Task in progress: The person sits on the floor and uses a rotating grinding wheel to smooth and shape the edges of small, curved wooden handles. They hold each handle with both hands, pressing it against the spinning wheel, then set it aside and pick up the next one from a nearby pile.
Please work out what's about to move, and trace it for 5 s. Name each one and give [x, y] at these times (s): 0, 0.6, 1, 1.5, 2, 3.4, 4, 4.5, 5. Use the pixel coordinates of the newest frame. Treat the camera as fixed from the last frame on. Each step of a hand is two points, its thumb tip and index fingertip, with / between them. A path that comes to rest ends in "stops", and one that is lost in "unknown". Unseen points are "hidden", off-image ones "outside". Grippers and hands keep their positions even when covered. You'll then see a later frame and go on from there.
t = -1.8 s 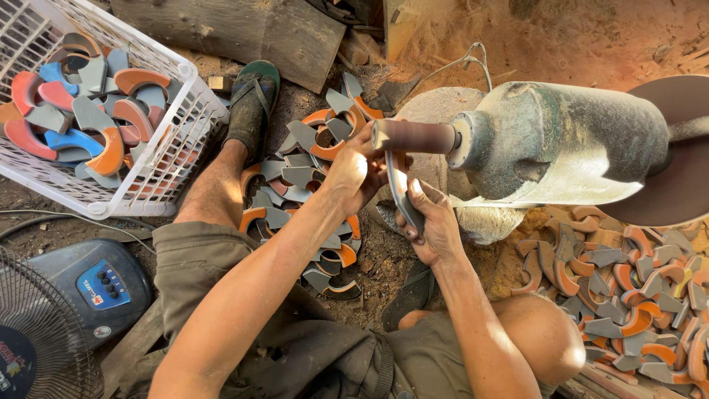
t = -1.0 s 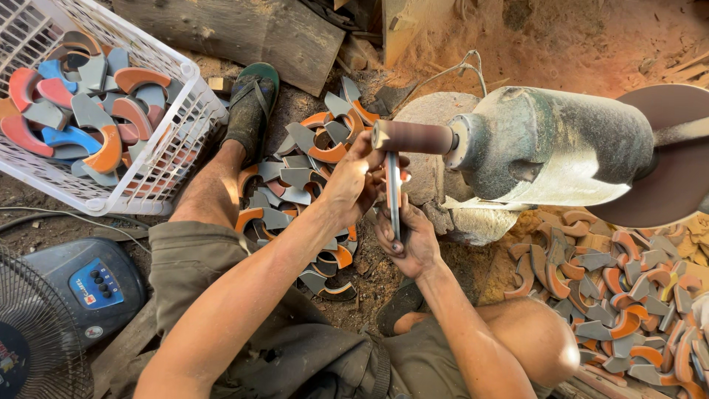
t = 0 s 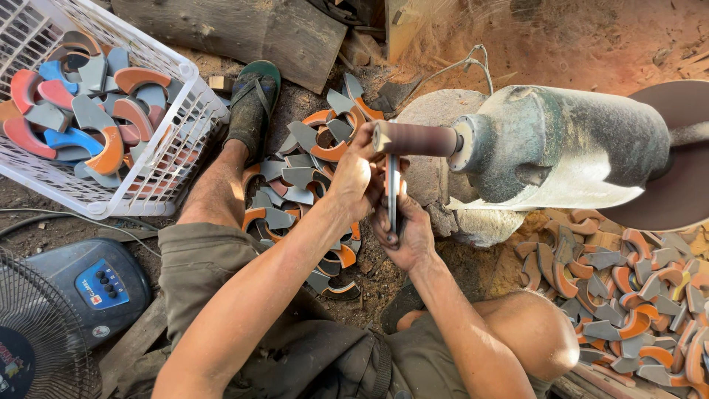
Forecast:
curved orange and grey wooden handle: [393, 182] [400, 207] [397, 204] [388, 192] [387, 182] [399, 139] [405, 120] [405, 120] [392, 157]
left hand: [380, 136]/[388, 129] [386, 179]/[399, 169] [374, 168]/[390, 170] [385, 147]/[399, 144] [383, 134]/[395, 125] [386, 143]/[398, 136] [392, 124]/[399, 111] [395, 130]/[403, 124] [386, 134]/[396, 126]
right hand: [398, 193]/[386, 200] [416, 219]/[392, 223] [405, 193]/[395, 185] [393, 173]/[379, 185] [392, 159]/[382, 158] [379, 178]/[382, 184] [386, 158]/[379, 158] [387, 167]/[385, 171] [382, 188]/[381, 199]

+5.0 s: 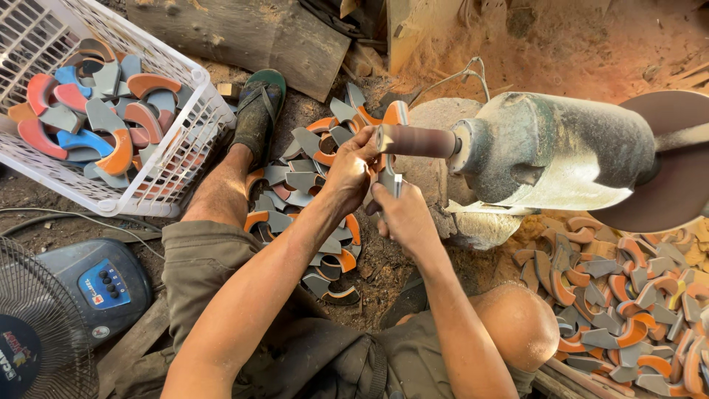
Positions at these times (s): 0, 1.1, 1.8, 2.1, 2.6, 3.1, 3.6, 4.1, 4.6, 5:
curved orange and grey wooden handle: [388, 161] [386, 181] [394, 150] [393, 155] [387, 190] [398, 153] [399, 145] [390, 164] [385, 189] [379, 202]
left hand: [382, 139]/[392, 131] [372, 160]/[382, 164] [385, 126]/[394, 128] [383, 133]/[393, 133] [368, 167]/[381, 164] [386, 128]/[393, 126] [385, 115]/[394, 123] [375, 139]/[383, 145] [365, 163]/[372, 169] [356, 179]/[368, 184]
right hand: [378, 190]/[377, 201] [382, 205]/[396, 210] [387, 176]/[396, 177] [392, 182]/[397, 185] [399, 208]/[397, 206] [390, 175]/[389, 176] [389, 169]/[387, 174] [394, 187]/[393, 190] [396, 208]/[391, 206] [392, 220]/[387, 216]

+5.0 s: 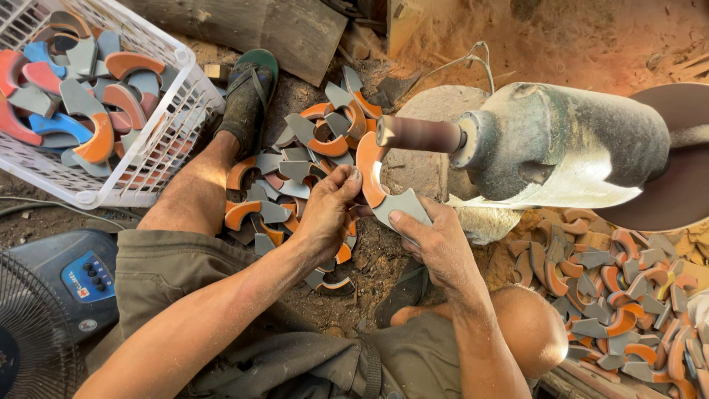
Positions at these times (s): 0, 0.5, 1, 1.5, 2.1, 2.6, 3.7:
curved orange and grey wooden handle: [381, 197] [401, 141] [393, 167] [382, 176] [391, 143] [388, 152] [386, 143]
left hand: [358, 172]/[370, 177] [387, 114]/[397, 121] [375, 145]/[383, 150] [377, 112]/[383, 124] [380, 67]/[398, 72] [386, 79]/[404, 83] [364, 72]/[383, 69]
right hand: [395, 217]/[389, 212] [394, 167]/[395, 174] [395, 193]/[396, 190] [398, 196]/[389, 200] [403, 160]/[390, 150] [397, 170]/[385, 161] [406, 157]/[394, 147]

